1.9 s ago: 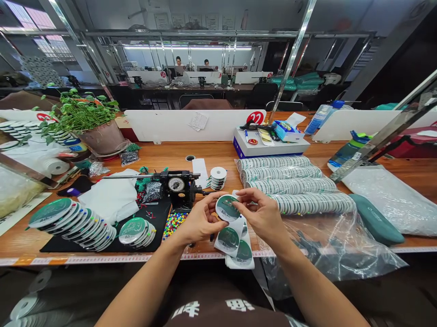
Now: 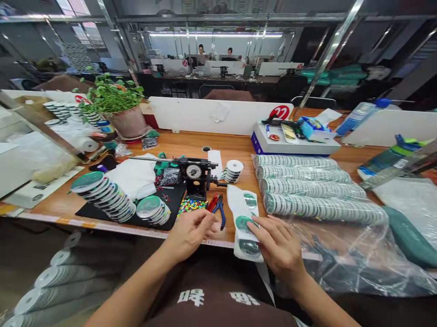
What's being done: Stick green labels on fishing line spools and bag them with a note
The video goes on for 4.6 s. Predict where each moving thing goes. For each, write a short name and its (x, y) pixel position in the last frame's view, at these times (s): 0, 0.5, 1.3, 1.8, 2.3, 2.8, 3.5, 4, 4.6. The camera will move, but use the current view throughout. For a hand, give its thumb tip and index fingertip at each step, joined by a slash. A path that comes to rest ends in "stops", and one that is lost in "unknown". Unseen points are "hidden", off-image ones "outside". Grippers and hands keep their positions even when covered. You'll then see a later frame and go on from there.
white fishing line spool: (234, 166) (234, 166) (234, 166) (243, 181) (256, 203) (252, 208) (249, 206) (248, 208) (234, 214)
white label backing strip: (242, 218) (249, 209) (215, 130) (235, 163) stops
round green label: (244, 223) (255, 220) (264, 215) (274, 203) (265, 202) (256, 207) (252, 206) (250, 207) (235, 213)
left hand: (215, 215)/(215, 225) (253, 207)/(249, 214) (209, 139)/(205, 125) (242, 171)/(235, 159) (248, 217)/(256, 192) (252, 226)/(249, 196) (250, 226)/(247, 195) (247, 216)/(245, 197) (236, 222)/(232, 202)
right hand: (260, 235)/(247, 226) (253, 220)/(252, 215) (266, 221)/(266, 220) (274, 210)/(275, 209) (263, 199)/(264, 188) (257, 203)/(259, 195) (254, 202)/(255, 195) (253, 203)/(252, 197) (230, 203)/(232, 204)

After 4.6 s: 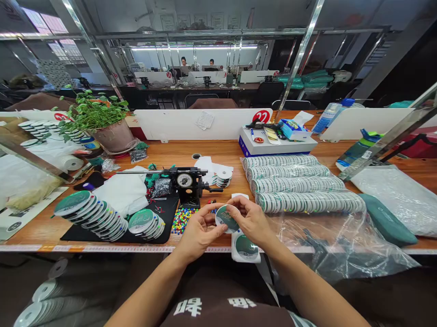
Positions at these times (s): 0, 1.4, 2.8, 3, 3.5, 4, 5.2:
white fishing line spool: (227, 219) (137, 215) stops
white fishing line spool: (223, 174) (223, 174) hidden hidden (247, 202) (242, 205) (237, 214)
white label backing strip: (244, 238) (243, 227) (248, 231) stops
round green label: (227, 218) (137, 214) stops
round green label: hidden (242, 221) (253, 205) (255, 205) (250, 204) (243, 205) (237, 213)
left hand: (230, 226)/(225, 207) (219, 220)/(218, 228) (235, 177)/(221, 168) (231, 177)/(221, 168) (252, 216)/(247, 191) (249, 222)/(242, 195) (240, 224)/(238, 204)
right hand: (223, 209)/(225, 209) (249, 217)/(245, 217) (265, 206)/(263, 205) (265, 203)/(264, 200) (254, 196)/(255, 187) (248, 198)/(248, 190) (230, 200)/(235, 206)

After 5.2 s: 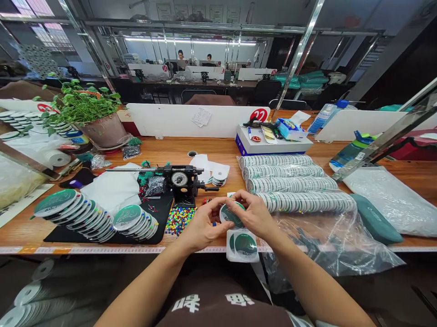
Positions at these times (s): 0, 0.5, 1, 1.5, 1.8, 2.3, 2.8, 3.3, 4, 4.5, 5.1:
white fishing line spool: (233, 215) (220, 222) (147, 227) (126, 225) (126, 214) stops
white fishing line spool: hidden hidden hidden hidden hidden (220, 174) (220, 174) (230, 184) (249, 201) (241, 207) (235, 207)
white label backing strip: (242, 238) (242, 238) (240, 238) (233, 233) (227, 228) (230, 226) (243, 225) (237, 227) stops
round green label: (233, 214) (220, 221) (148, 226) (126, 223) (126, 212) stops
round green label: hidden hidden hidden hidden hidden (230, 229) (240, 220) (259, 212) (256, 202) (243, 206) (236, 206)
left hand: (236, 225)/(234, 204) (230, 240)/(220, 209) (159, 232)/(137, 218) (139, 226)/(116, 217) (169, 231)/(168, 230) (226, 206)/(219, 212) (236, 198)/(230, 205) (232, 183)/(226, 176) (247, 212)/(245, 189) (245, 222)/(240, 195) (239, 214)/(235, 196)
right hand: (226, 201)/(230, 206) (216, 206)/(220, 206) (243, 251)/(241, 231) unknown

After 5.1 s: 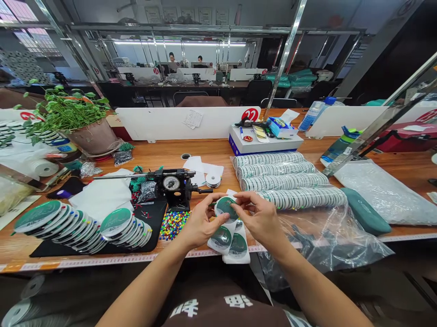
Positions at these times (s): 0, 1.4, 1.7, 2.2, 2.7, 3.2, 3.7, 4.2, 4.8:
white fishing line spool: (227, 210) (116, 218) stops
white fishing line spool: (213, 178) (213, 178) (213, 178) (213, 178) (220, 178) (228, 179) (237, 179) (233, 206) (224, 212)
white label backing strip: (223, 235) (225, 222) (217, 227) (226, 218) (225, 162) (220, 175) stops
round green label: (227, 209) (116, 216) stops
round green label: (221, 237) (221, 237) (218, 242) (225, 242) (248, 234) (263, 221) (269, 211) (238, 207) (225, 212)
left hand: (232, 217)/(228, 198) (143, 227)/(127, 216) (220, 222)/(220, 228) (231, 219)/(230, 216) (218, 156)/(214, 153) (225, 171)/(214, 166) (235, 187)/(235, 158) (232, 219)/(232, 191) (232, 224)/(223, 200)
right hand: (234, 204)/(234, 198) (227, 248)/(222, 243) (230, 253)/(222, 238) (235, 238)/(225, 233) (256, 236)/(253, 240) (271, 227)/(269, 226) (274, 211)/(273, 207) (243, 203)/(243, 198) (229, 208)/(230, 205)

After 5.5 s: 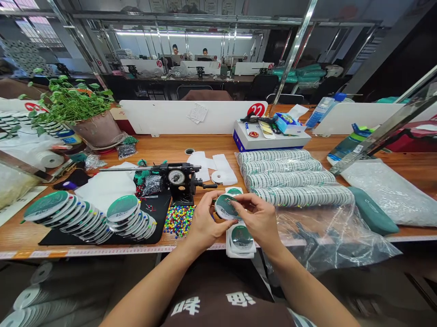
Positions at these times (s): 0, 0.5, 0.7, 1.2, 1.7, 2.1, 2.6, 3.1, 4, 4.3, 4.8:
white fishing line spool: (227, 207) (222, 207) (221, 208) (218, 213) (172, 221) (122, 215) (114, 206) stops
strip of green labels: (240, 231) (240, 231) (240, 231) (240, 231) (240, 231) (240, 229) (236, 221) (242, 223) (239, 223) (244, 217) (245, 234)
round green label: (227, 207) (222, 206) (221, 207) (218, 212) (172, 220) (122, 213) (114, 205) stops
round green label: hidden hidden hidden hidden hidden hidden hidden (241, 197) (243, 195) (244, 190) (256, 197)
left hand: (237, 221)/(226, 195) (227, 211)/(221, 196) (226, 216)/(219, 197) (224, 226)/(217, 201) (181, 228)/(164, 208) (133, 215)/(103, 209) (216, 207)/(217, 222) (237, 193)/(230, 196) (239, 188)/(238, 193) (240, 188)/(239, 194) (234, 184)/(235, 190)
right hand: (232, 202)/(232, 199) (237, 198)/(238, 192) (227, 200)/(230, 193) (218, 200)/(219, 205) (221, 211)/(224, 205) (240, 238)/(243, 220) (243, 224)/(243, 217) (247, 198)/(249, 190) (244, 190)/(242, 190) (243, 189)/(241, 184) (253, 196)/(251, 200)

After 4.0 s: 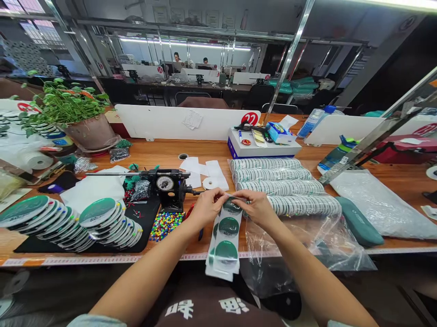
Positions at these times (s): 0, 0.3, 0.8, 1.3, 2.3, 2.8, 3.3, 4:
white fishing line spool: (210, 183) (210, 183) (210, 183) (210, 183) hidden hidden hidden (224, 211)
strip of green labels: (227, 233) (232, 227) (233, 244) stops
round green label: (231, 204) (233, 199) (244, 207) (253, 212) (246, 208) (251, 209) (244, 196) (226, 211)
left hand: (228, 196)/(227, 201) (229, 197)/(229, 202) (224, 192)/(225, 198) (196, 210)/(191, 206) (211, 190)/(211, 183) (213, 191)/(213, 179) unknown
right hand: (233, 199)/(231, 199) (232, 198)/(230, 193) (240, 206)/(238, 209) (252, 204)/(258, 198) (250, 202)/(254, 195) (256, 202)/(257, 198) (249, 190)/(250, 184) (228, 202)/(229, 195)

